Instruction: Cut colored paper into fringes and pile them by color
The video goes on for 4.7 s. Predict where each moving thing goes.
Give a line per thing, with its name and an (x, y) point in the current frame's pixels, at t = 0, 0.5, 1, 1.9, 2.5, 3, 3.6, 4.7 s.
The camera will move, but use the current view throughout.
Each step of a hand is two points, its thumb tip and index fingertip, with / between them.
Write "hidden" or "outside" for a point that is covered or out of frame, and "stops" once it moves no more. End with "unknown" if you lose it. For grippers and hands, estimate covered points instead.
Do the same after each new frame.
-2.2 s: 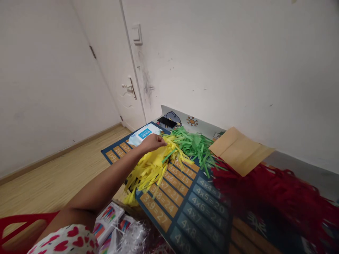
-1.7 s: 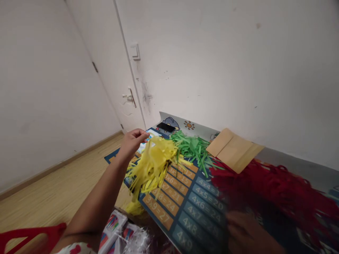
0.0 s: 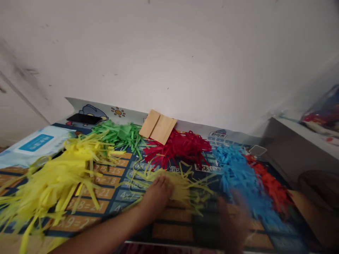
yellow fringed paper sheet: (175, 188) (168, 187) (172, 185) (176, 183) (171, 182) stops
left hand: (170, 195)/(176, 187) (139, 195)/(151, 183) (162, 181)/(158, 187) (163, 181)/(164, 180) (161, 185)/(164, 184) (161, 182)/(165, 181) (164, 181)/(164, 182) (161, 185)/(164, 183)
right hand: (203, 200)/(207, 187) (181, 196)/(177, 199) (182, 184)/(182, 188) (197, 173)/(198, 170) (182, 192)/(177, 183) (180, 188)/(176, 181) (178, 182)/(176, 181) (179, 187)/(176, 183)

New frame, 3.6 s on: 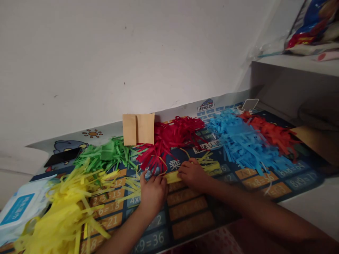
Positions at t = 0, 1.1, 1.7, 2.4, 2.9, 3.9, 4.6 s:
left hand: (165, 183)/(166, 184) (163, 189)/(166, 186) (164, 183)/(165, 186) (161, 180)/(161, 183) (161, 178)/(163, 180) (158, 181)/(161, 184) (162, 182)/(168, 180)
right hand: (180, 176)/(178, 177) (184, 180)/(180, 178) (186, 177)/(185, 177) (184, 173)/(188, 176) (186, 170)/(188, 171) (185, 171)/(186, 173) (182, 172)/(182, 174)

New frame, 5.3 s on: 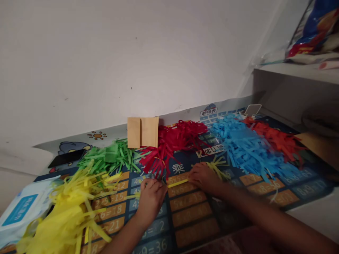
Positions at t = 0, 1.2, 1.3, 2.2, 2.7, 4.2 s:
yellow fringed paper sheet: (177, 183) (181, 205) (189, 223) (184, 216) (182, 212) (178, 222)
left hand: (166, 187)/(169, 189) (174, 209)/(182, 205) (175, 218)/(185, 212) unknown
right hand: (189, 179)/(189, 181) (186, 204)/(185, 208) (184, 219)/(184, 219) (217, 165)/(215, 166) (199, 192)/(198, 193) (190, 207)/(190, 211)

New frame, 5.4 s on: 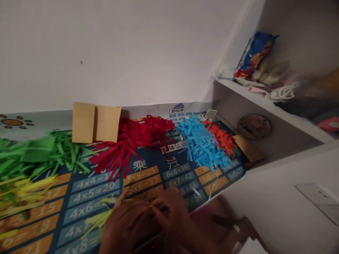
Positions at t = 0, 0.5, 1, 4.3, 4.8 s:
yellow fringed paper sheet: (146, 208) (152, 207) (138, 211) hidden hidden
green fringed paper sheet: hidden hidden hidden (15, 152) outside
left hand: (147, 210)/(151, 209) (154, 208)/(155, 207) (155, 216)/(149, 219) outside outside
right hand: (155, 205)/(153, 209) (167, 199)/(166, 200) (223, 171)/(222, 176) unknown

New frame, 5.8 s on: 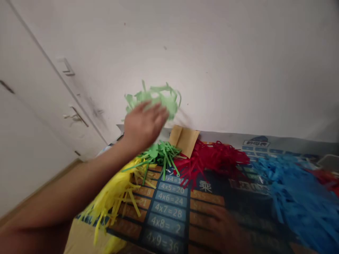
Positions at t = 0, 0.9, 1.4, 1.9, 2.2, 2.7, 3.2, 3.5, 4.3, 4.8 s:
green fringed paper sheet: (155, 103) (218, 224) (215, 222) (220, 226) (210, 218) (210, 213) (210, 212) (217, 212) (211, 209) (209, 206)
left hand: (162, 116)/(167, 111) (211, 233)/(224, 229) (198, 228)/(200, 204) (204, 233)/(209, 226) (200, 222)/(197, 228) (197, 201)/(194, 203) (197, 200)/(192, 202) (200, 203)/(202, 205) (198, 206)/(203, 208) (196, 198)/(193, 202)

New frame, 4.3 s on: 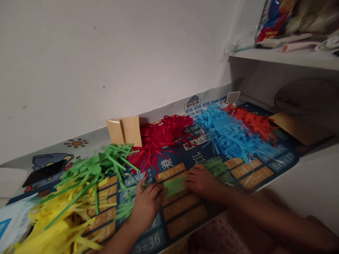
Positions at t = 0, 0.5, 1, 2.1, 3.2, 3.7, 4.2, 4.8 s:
green fringed paper sheet: (175, 186) (174, 183) (175, 181) (174, 180) (172, 181) (166, 177) (171, 180) (171, 183)
left hand: (163, 193)/(168, 190) (160, 185)/(159, 191) (160, 186)/(165, 185) (161, 182)/(161, 187) (167, 184)/(170, 183) (165, 184)/(167, 185) (160, 182)/(161, 184) (168, 189)/(171, 191)
right hand: (185, 184)/(184, 186) (186, 177)/(191, 179) (185, 178)/(186, 176) (187, 174)/(189, 175) (176, 181)/(178, 179) (172, 181)/(174, 182) (179, 175)/(181, 175) (176, 188)/(177, 190)

